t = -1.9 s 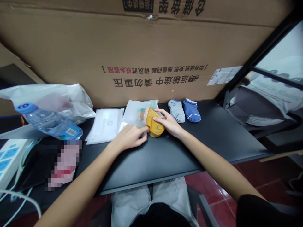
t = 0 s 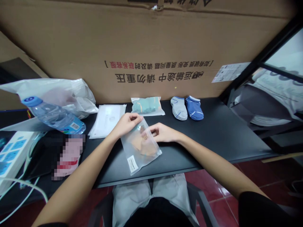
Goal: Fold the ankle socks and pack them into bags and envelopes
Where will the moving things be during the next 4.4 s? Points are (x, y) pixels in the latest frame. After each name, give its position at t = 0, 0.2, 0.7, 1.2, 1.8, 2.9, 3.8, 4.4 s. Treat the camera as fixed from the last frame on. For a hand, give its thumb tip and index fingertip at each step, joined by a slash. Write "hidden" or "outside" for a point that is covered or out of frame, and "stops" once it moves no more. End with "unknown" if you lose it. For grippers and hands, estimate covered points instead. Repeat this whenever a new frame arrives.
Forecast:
yellow ankle socks: (143, 144) (143, 146) (142, 143) (138, 131) hidden (149, 118) (149, 97) (146, 100)
frosted zip bag: (141, 146) (143, 147) (143, 143) (134, 127) (132, 134) (149, 117) (149, 99) (147, 102)
left hand: (144, 119)/(139, 125) (146, 119)/(141, 126) (140, 117)/(137, 123) (124, 107)/(124, 110) (150, 124)/(148, 125) (136, 112)/(135, 110) (122, 102)/(122, 101) (152, 132)/(152, 119)
right hand: (147, 144)/(141, 139) (145, 146)/(143, 142) (148, 128)/(148, 132) (153, 121)/(155, 121) (146, 130)/(148, 130) (170, 110)/(171, 112) (156, 105)/(154, 108) (155, 107)/(156, 108)

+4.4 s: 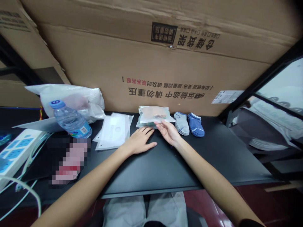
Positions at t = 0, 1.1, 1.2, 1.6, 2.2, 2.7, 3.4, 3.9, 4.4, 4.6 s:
frosted zip bag: (115, 131) (116, 132) (115, 134) (113, 143) (148, 160) (152, 159) (133, 139) (140, 151) stops
left hand: (156, 143)/(156, 131) (124, 121)/(126, 115) (124, 122)/(127, 116) (129, 125)/(129, 125) (154, 131)/(152, 131) (154, 130)/(152, 135) (130, 114)/(130, 118) (147, 125)/(148, 129) (153, 134)/(153, 134) (153, 136)/(150, 139)
right hand: (161, 120)/(161, 120) (153, 132)/(149, 137) (152, 134)/(149, 138) (152, 135)/(149, 139) (151, 135)/(151, 141) (154, 131)/(157, 138) (153, 137)/(155, 145) (153, 133)/(151, 134) (152, 137)/(154, 143) (152, 140)/(153, 144)

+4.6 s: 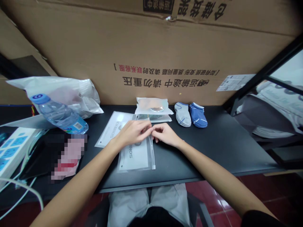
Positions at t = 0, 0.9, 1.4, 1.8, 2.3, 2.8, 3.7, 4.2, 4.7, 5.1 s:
frosted zip bag: (136, 148) (135, 142) (124, 143) (119, 138) (120, 133) stops
grey ankle socks with blue trim: (183, 114) (183, 114) (181, 113) (177, 140) (153, 145) stops
left hand: (152, 129)/(149, 133) (149, 125)/(138, 134) (142, 134)/(134, 134) (141, 127)/(136, 130) (148, 128)/(148, 123) (149, 123)/(147, 127) (147, 127)/(145, 127) (146, 132)/(146, 134) (145, 126)/(145, 128) (145, 133)/(146, 133)
right hand: (151, 133)/(152, 137) (151, 131)/(151, 123) (178, 112)/(177, 112) (173, 127)/(175, 134) (154, 139)/(150, 142) (156, 133)/(151, 131) (157, 133)/(151, 131) (156, 132)/(151, 129) (157, 134)/(153, 132) (157, 135)/(149, 127)

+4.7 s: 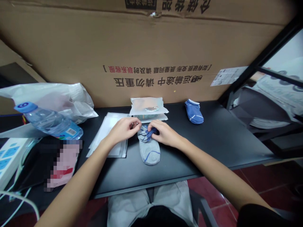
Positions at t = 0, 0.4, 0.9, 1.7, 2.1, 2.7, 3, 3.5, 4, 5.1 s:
frosted zip bag: (113, 136) (113, 136) (113, 136) (113, 136) (113, 136) (113, 137) (112, 138) (119, 142) (133, 145) (133, 152)
grey ankle socks with blue trim: (149, 146) (150, 147) (151, 150) (149, 147) (149, 145) (149, 139) (152, 135) (154, 137) (155, 140) (156, 149)
left hand: (141, 127)/(141, 129) (140, 134)/(142, 134) (140, 132)/(139, 134) (146, 144)/(150, 124) (144, 126)/(146, 126) (135, 121)/(133, 116) (129, 128)/(131, 120) (132, 121)/(132, 121) (143, 125)/(139, 125) (149, 131)/(148, 130)
right hand: (153, 134)/(149, 133) (153, 135)/(144, 128) (152, 138)/(144, 138) (151, 137)/(146, 126) (147, 134)/(146, 126) (148, 127)/(148, 121) (152, 122)/(150, 118) (153, 121)/(151, 117) (149, 126)/(148, 122) (147, 135)/(144, 133)

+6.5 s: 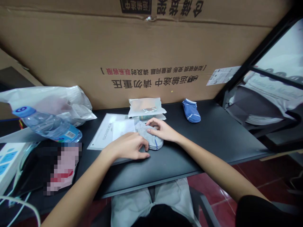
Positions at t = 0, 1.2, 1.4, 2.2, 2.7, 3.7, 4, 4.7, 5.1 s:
frosted zip bag: (127, 136) (135, 136) (135, 135) (137, 141) (140, 148) (137, 156) (136, 150) (159, 129) (140, 120)
grey ankle socks with blue trim: (150, 137) (147, 135) (144, 132) (140, 138) (141, 148) (137, 156) (136, 150) (138, 134) (139, 123)
left hand: (147, 156)/(146, 154) (154, 152)/(149, 156) (154, 153)/(148, 157) (157, 151)/(152, 154) (146, 130)/(147, 130) (149, 144)/(154, 143) (149, 138)/(151, 138) (148, 131)/(150, 131) (120, 111)/(118, 112)
right hand: (147, 132)/(147, 126) (149, 138)/(141, 125) (148, 133)/(143, 123) (145, 140)/(138, 131) (152, 128)/(152, 133) (145, 163)/(143, 158) (141, 165)/(136, 167) (154, 129)/(147, 127) (164, 117)/(163, 118)

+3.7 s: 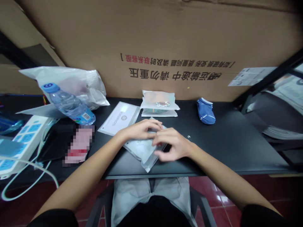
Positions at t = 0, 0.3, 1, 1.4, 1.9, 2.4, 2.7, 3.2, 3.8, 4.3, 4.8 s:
frosted zip bag: (147, 146) (146, 141) (174, 123) (154, 111) (161, 142) (160, 128) (159, 127) (157, 127) (162, 100) (156, 97) (160, 97)
frosted zip bag: (119, 119) (119, 119) (119, 119) (119, 119) (119, 119) (119, 119) (118, 120) (120, 125) (121, 127) (121, 145) (140, 144)
grey ankle socks with blue trim: (147, 146) (146, 141) (150, 125) (153, 114) (161, 141) (160, 126) (159, 126) (157, 126) (162, 100) (156, 97) (160, 97)
left hand: (158, 137)/(163, 137) (159, 131)/(161, 131) (161, 123)/(163, 123) (136, 99)/(133, 100) (154, 137)/(152, 135) (149, 121)/(147, 122) (138, 115)/(131, 119) (136, 116)/(132, 121) (136, 117)/(132, 122) (142, 135)/(138, 139) (157, 133)/(152, 138)
right hand: (154, 154)/(153, 149) (149, 156)/(144, 156) (168, 123)/(161, 119) (180, 112)/(178, 113) (169, 130)/(171, 131) (164, 125)/(166, 124) (165, 121)/(166, 125) (160, 140)/(155, 126) (180, 106)/(172, 101) (157, 105)/(155, 96) (154, 124)/(155, 131)

